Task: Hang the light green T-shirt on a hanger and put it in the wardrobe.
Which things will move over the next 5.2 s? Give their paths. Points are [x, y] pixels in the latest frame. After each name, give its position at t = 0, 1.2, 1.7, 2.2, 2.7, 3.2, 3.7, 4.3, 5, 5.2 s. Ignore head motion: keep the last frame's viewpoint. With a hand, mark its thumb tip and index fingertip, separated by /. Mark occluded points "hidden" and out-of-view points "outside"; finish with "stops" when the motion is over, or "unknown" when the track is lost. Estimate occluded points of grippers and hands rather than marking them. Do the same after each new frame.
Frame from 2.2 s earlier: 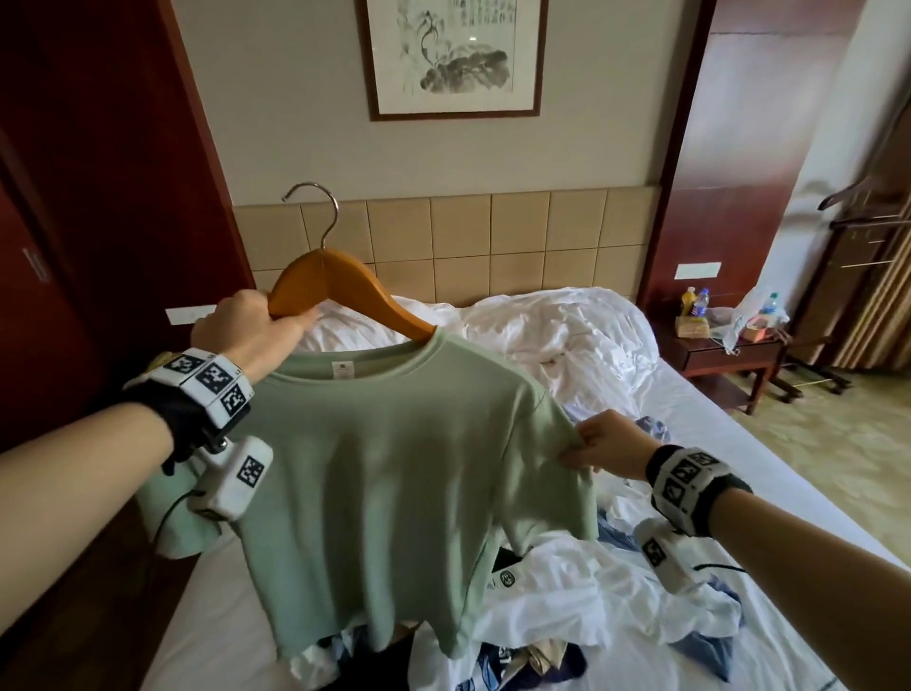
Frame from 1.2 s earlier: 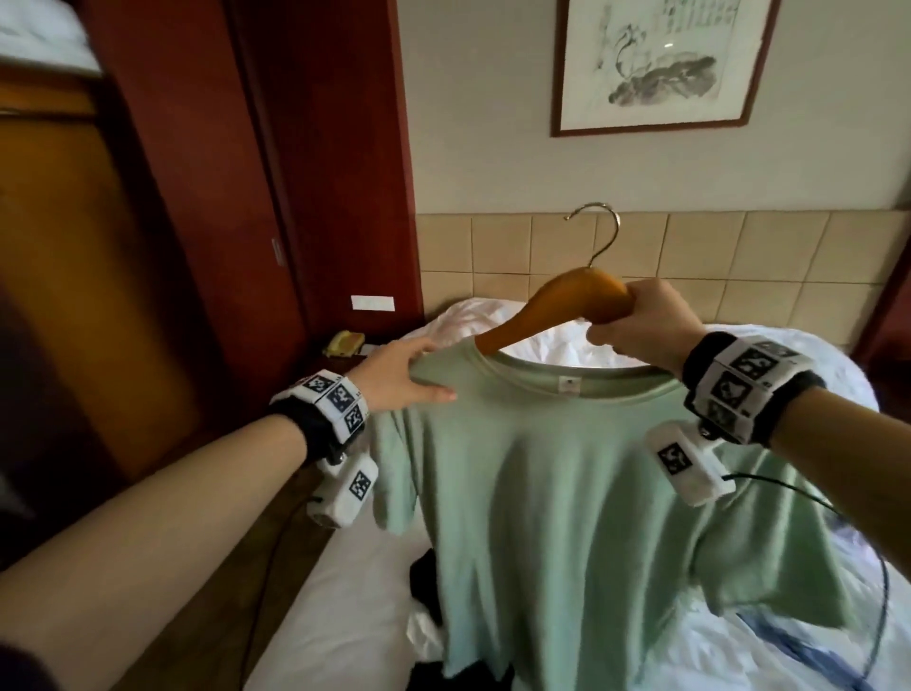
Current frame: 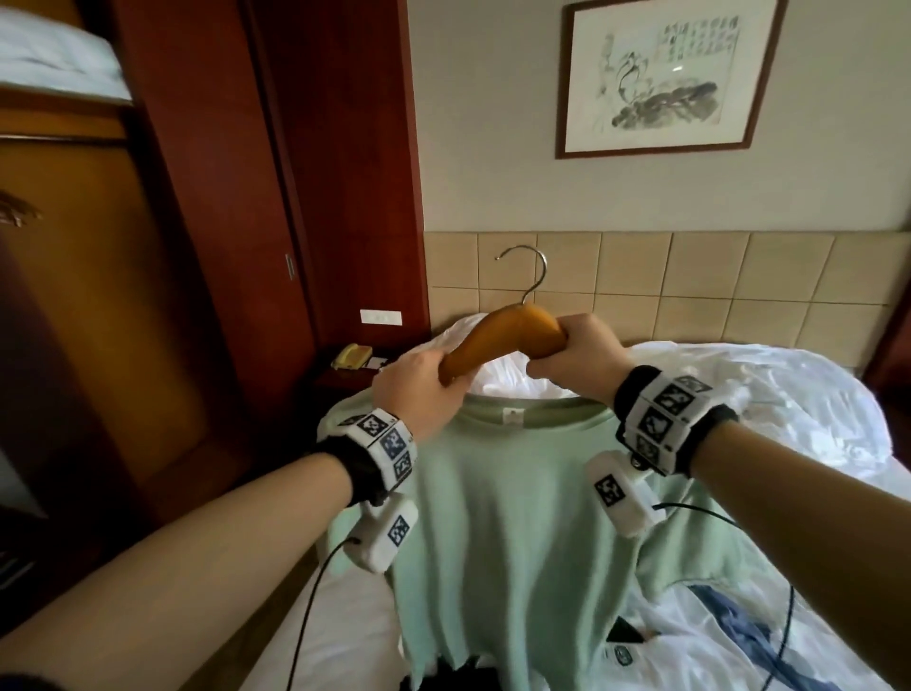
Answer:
light green T-shirt: [512, 534] outside hidden hidden hidden hidden hidden hidden hidden hidden
right hand: [530, 371]/[538, 358] outside unknown

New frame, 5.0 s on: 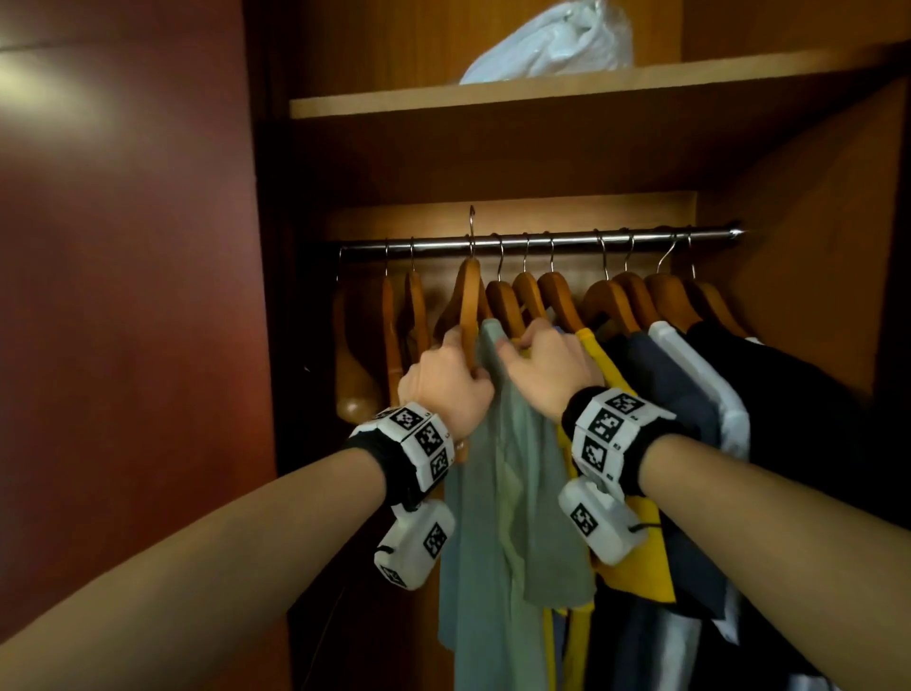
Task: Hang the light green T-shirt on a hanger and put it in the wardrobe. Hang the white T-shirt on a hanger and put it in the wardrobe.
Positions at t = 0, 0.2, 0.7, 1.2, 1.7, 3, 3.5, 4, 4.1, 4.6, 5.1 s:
wooden hanger with metal clips: [471, 285] [473, 300] [502, 433] outside hidden hidden hidden hidden hidden hidden hidden
left hand: [481, 363]/[462, 323] [476, 407]/[448, 345] [456, 501]/[439, 437] outside unknown
right hand: [499, 335]/[519, 344] [452, 346]/[480, 365] [474, 530]/[485, 557] unknown

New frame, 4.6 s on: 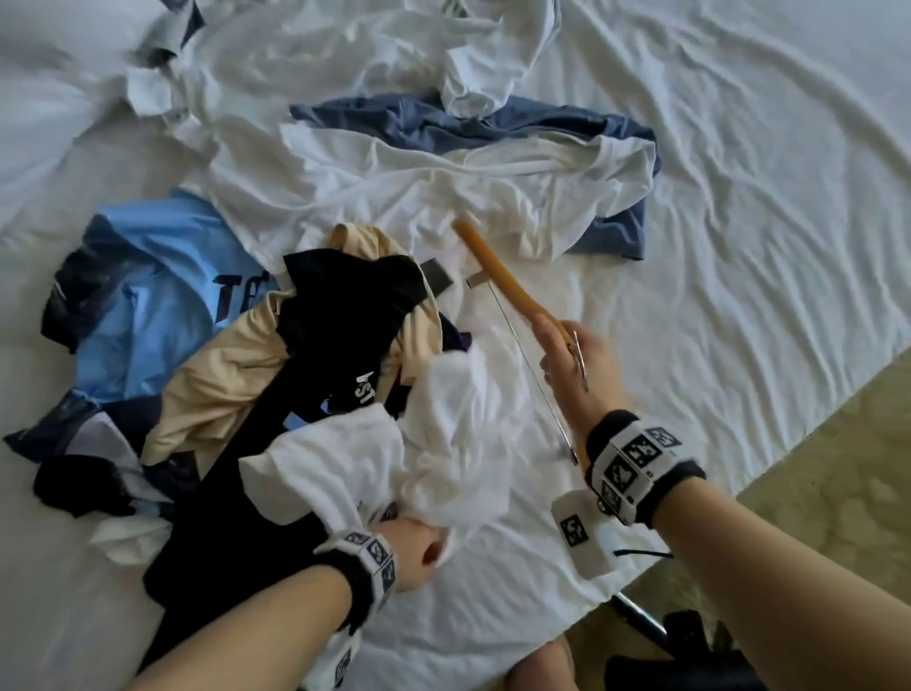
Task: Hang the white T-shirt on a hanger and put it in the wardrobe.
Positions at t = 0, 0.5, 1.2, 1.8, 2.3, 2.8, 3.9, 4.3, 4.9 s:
wooden hanger with metal clips: [552, 332] [570, 351] [426, 422] hidden hidden hidden hidden hidden hidden
white T-shirt with small chest logo: [413, 456] [404, 465] [401, 475] outside hidden hidden hidden outside outside
left hand: [439, 564]/[435, 548] [469, 450]/[481, 435] [313, 362]/[328, 343] unknown
right hand: [538, 315]/[531, 347] [536, 336]/[540, 362] [412, 457]/[412, 467] unknown

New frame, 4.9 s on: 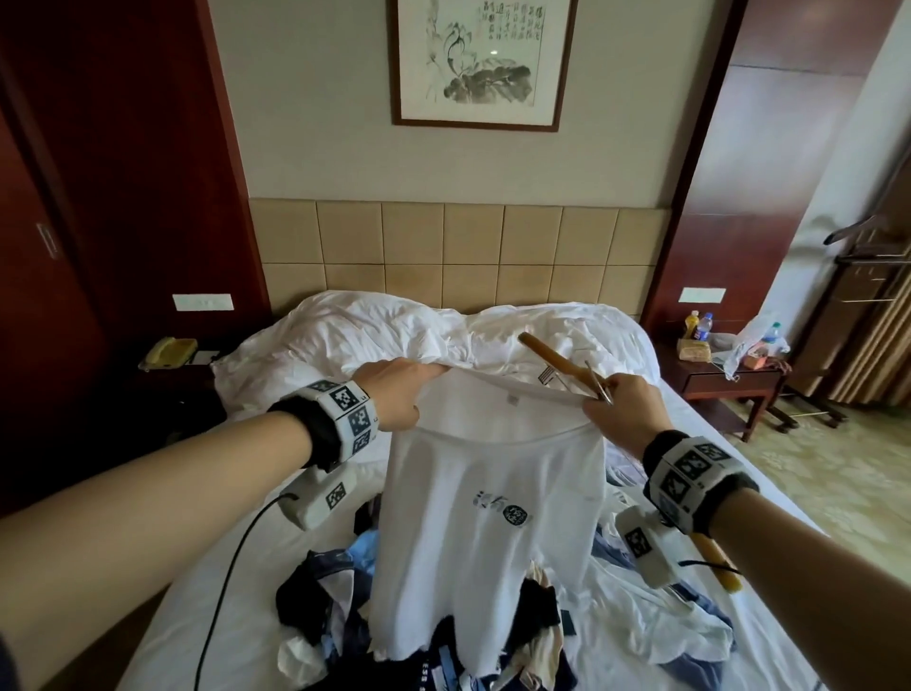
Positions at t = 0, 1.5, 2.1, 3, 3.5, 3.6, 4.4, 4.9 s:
wooden hanger with metal clips: [598, 385] [565, 395] [590, 436] [559, 374] [524, 351] [518, 341] [417, 269] [403, 269]
white T-shirt with small chest logo: [484, 520] [457, 527] [486, 551] [517, 554] [508, 561] [495, 556] [460, 481] [447, 478]
left hand: [406, 404]/[453, 363] [377, 365]/[403, 333] [377, 402]/[409, 367] [451, 389]/[457, 401] [496, 386]/[482, 381] [483, 359]/[476, 375] [402, 313]/[383, 319] [391, 316]/[377, 321]
right hand: [592, 402]/[599, 409] [538, 395]/[540, 416] [562, 446]/[566, 456] [523, 393]/[526, 393] [498, 369]/[504, 372] [499, 359]/[503, 355] [613, 447]/[630, 446] [621, 464]/[641, 475]

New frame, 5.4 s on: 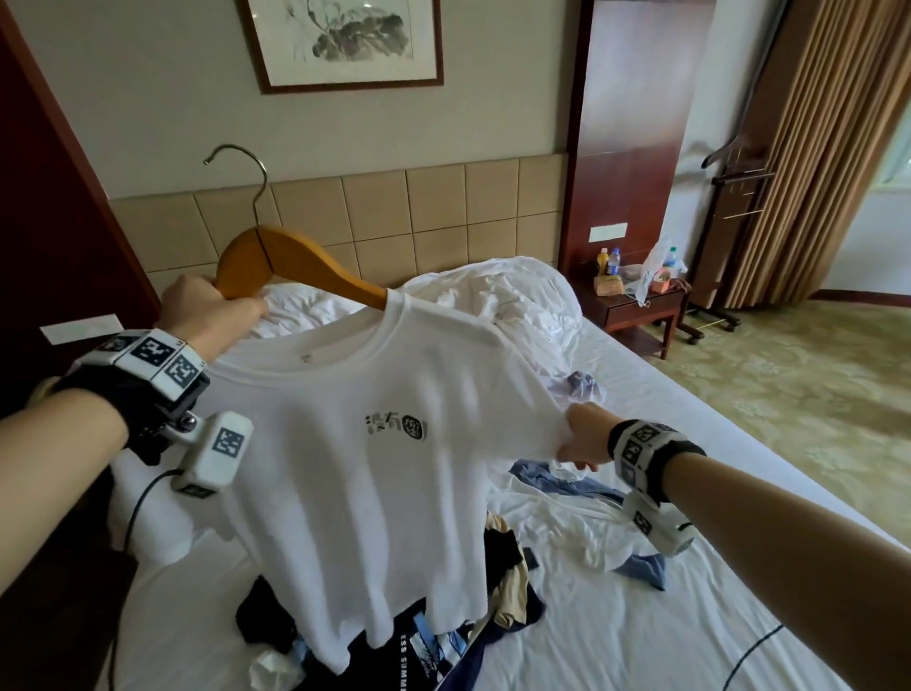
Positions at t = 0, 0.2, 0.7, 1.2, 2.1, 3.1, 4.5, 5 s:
wooden hanger with metal clips: [265, 252] [265, 247] [345, 249] [370, 241] [426, 237] [295, 254] hidden hidden
white T-shirt with small chest logo: [363, 463] [357, 469] [394, 476] [408, 466] [431, 466] [358, 492] hidden hidden
left hand: [268, 305]/[249, 315] [266, 303]/[247, 310] [318, 300]/[309, 307] [286, 369]/[261, 361] [235, 512]/[215, 503] [242, 300]/[245, 307] unknown
right hand: [562, 458]/[575, 456] [515, 421]/[519, 364] [373, 307]/[387, 290] [398, 291]/[418, 293] [447, 292]/[462, 288] [327, 311]/[357, 304] unknown

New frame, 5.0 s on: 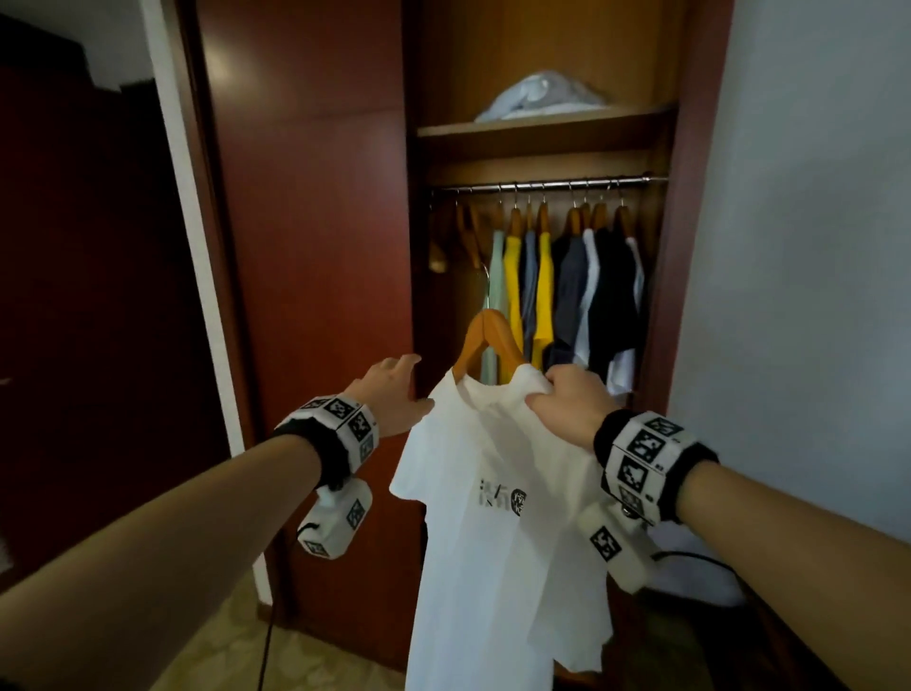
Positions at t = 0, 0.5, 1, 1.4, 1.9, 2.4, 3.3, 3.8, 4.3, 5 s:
wooden hanger with metal clips: [488, 328] [479, 277] [498, 262] [487, 224] [488, 214] [484, 222] stops
white T-shirt with small chest logo: [498, 527] [480, 402] [497, 356] [490, 317] [484, 304] [487, 309] [474, 327] stops
wooden hanger with crossbar: [474, 221] [474, 221] [474, 221] [474, 221] [474, 221] [473, 219] [475, 209] [479, 201] [482, 238] [602, 372]
left hand: [434, 396]/[419, 350] [456, 317]/[447, 290] [473, 285]/[469, 267] [475, 249]/[468, 234] [484, 242]/[476, 233] [485, 250]/[475, 241] [470, 241]/[465, 243] [473, 246]/[465, 233] [444, 277]/[448, 264] [574, 367]/[578, 354]
right hand: [530, 384]/[542, 399] [491, 303]/[502, 314] [500, 272]/[508, 287] [492, 240]/[499, 252] [492, 225]/[495, 232] [483, 241]/[491, 247] [488, 251]/[495, 258] [468, 233]/[471, 246] [463, 276]/[469, 276] [583, 425]/[588, 424]

